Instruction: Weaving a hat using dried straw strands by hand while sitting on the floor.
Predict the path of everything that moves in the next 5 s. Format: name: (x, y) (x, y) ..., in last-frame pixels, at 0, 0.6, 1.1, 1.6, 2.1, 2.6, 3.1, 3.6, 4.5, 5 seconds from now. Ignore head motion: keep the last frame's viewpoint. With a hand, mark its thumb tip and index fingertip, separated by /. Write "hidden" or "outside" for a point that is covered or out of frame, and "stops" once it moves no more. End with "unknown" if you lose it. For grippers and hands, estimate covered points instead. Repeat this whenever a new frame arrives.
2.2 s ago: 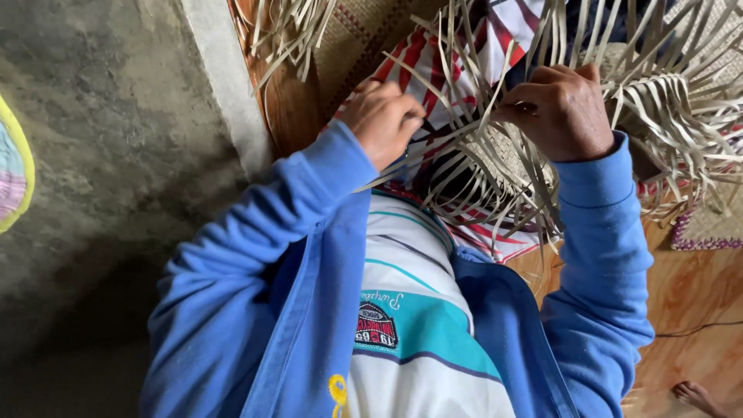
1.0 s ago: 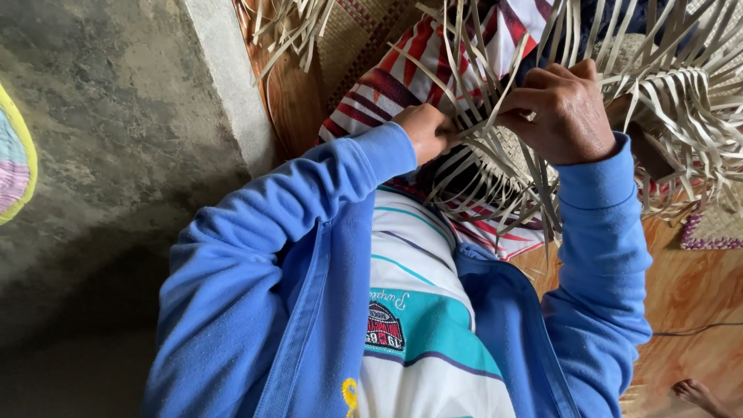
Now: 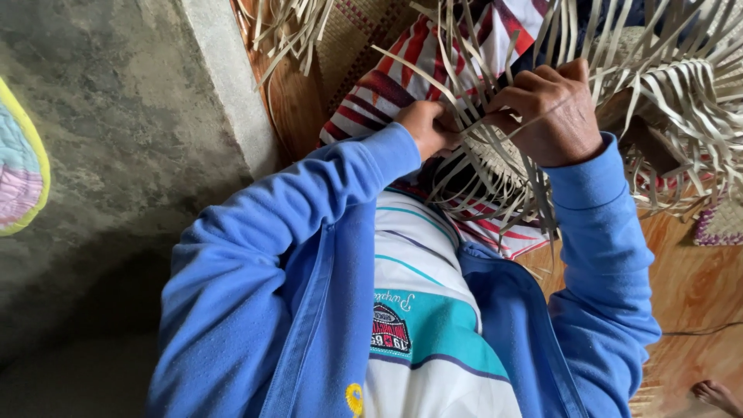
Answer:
partly woven straw hat: (578, 123) (588, 123) (604, 134) (587, 124) (588, 124) (591, 125) (598, 120) (594, 130) (585, 128) (593, 123)
left hand: (457, 141)/(457, 130) (456, 131)/(457, 128) (441, 147)/(440, 143) (444, 147)/(440, 146) (445, 124)/(432, 97) (481, 88)/(488, 82) (511, 93)/(510, 95) (492, 110)/(484, 108) (501, 99)/(498, 100) (510, 95)/(507, 94)
right hand: (490, 110)/(499, 108) (507, 103)/(517, 101) (576, 69)/(588, 72) (533, 94)/(540, 95) (519, 93)/(527, 92) (519, 94)/(526, 92) (546, 84)/(553, 78) (624, 69)/(626, 62) (532, 87)/(531, 95) (533, 95)/(531, 99)

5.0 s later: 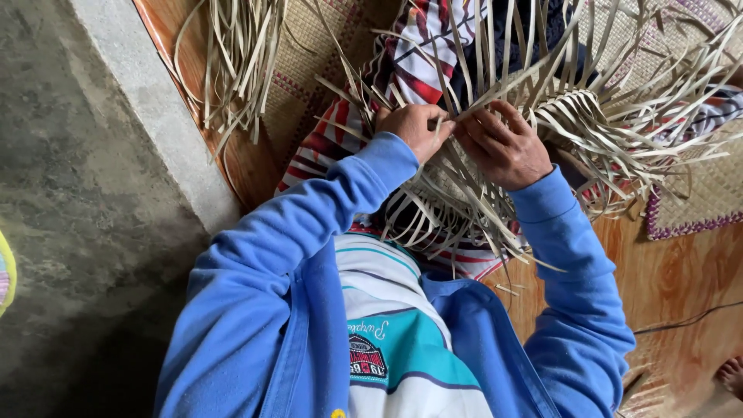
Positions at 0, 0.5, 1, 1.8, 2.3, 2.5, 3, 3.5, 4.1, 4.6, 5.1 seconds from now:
left hand: (449, 124)/(448, 123) (448, 125)/(445, 122) (449, 128)/(447, 130) (451, 126)/(458, 120) (456, 132)/(452, 130) (459, 119)/(459, 126) (451, 123)/(457, 118) (457, 125)/(457, 125) (468, 122)/(465, 122) (471, 127)/(469, 127) (472, 123)/(460, 140)
right hand: (462, 127)/(461, 130) (463, 131)/(461, 130) (463, 112)/(454, 115) (468, 138)/(466, 136) (463, 110)/(462, 118) (462, 103)/(465, 92) (471, 138)/(466, 125) (469, 89)/(478, 85) (476, 139)/(471, 145) (490, 134)/(484, 134) (518, 75)/(524, 75)

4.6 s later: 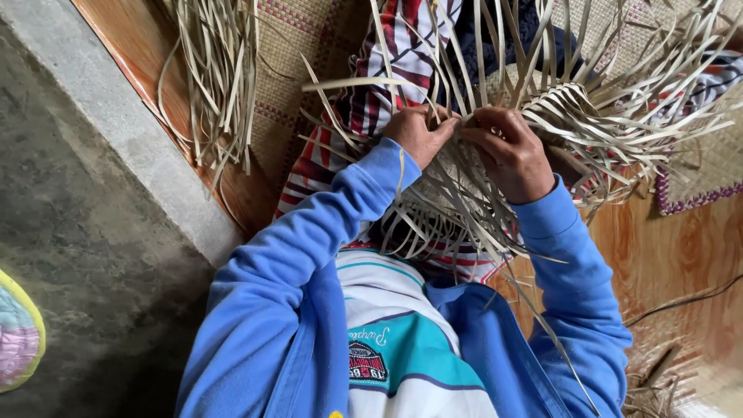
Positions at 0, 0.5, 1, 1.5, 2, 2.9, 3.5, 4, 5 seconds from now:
partly woven straw hat: (519, 137) (519, 138) (519, 139) (527, 138) (528, 140) (514, 141) (510, 143) (499, 149) (498, 142)
left hand: (455, 124)/(453, 124) (454, 121)/(447, 138) (460, 122)/(458, 120) (469, 120)/(463, 120) (464, 124)/(461, 122) (467, 122)/(462, 124) (460, 121)/(450, 127) (458, 98)/(429, 78) (411, 149)/(392, 132)
right hand: (470, 131)/(464, 133) (488, 70)/(493, 69) (471, 109)/(470, 105) (469, 141)/(468, 140) (484, 131)/(476, 123) (473, 127)/(467, 118) (476, 21)/(488, 22) (433, 181)/(449, 138) (440, 188)/(451, 162)

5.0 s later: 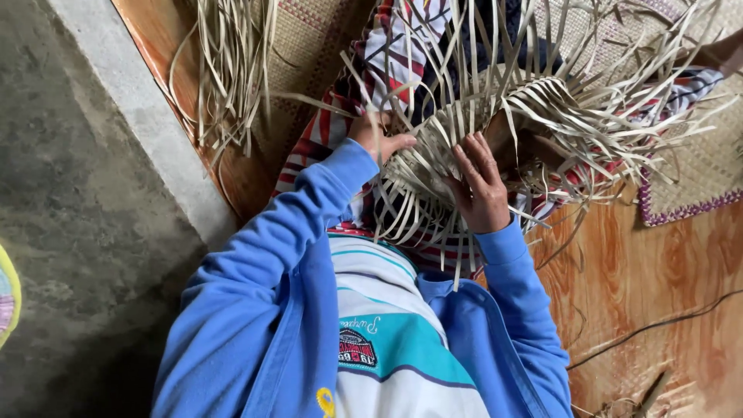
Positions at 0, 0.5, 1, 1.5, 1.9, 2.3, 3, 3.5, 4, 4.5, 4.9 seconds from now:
left hand: (413, 140)/(395, 123) (389, 136)/(385, 106) (337, 119)/(317, 55) (423, 109)/(409, 85) (455, 108)/(451, 102) (459, 110)/(460, 105) (470, 112)/(474, 103) (474, 106)/(469, 100) (472, 111)/(473, 98) (422, 34)/(425, 24) outside
right hand: (441, 175)/(453, 148) (450, 182)/(460, 159) (475, 166)/(500, 128) (453, 167)/(468, 145) (409, 201)/(406, 193) (541, 170)/(547, 152) (489, 103)/(491, 76) (484, 112)/(480, 111) (503, 113)/(510, 100) (475, 159)/(462, 145) (581, 162)/(570, 153)

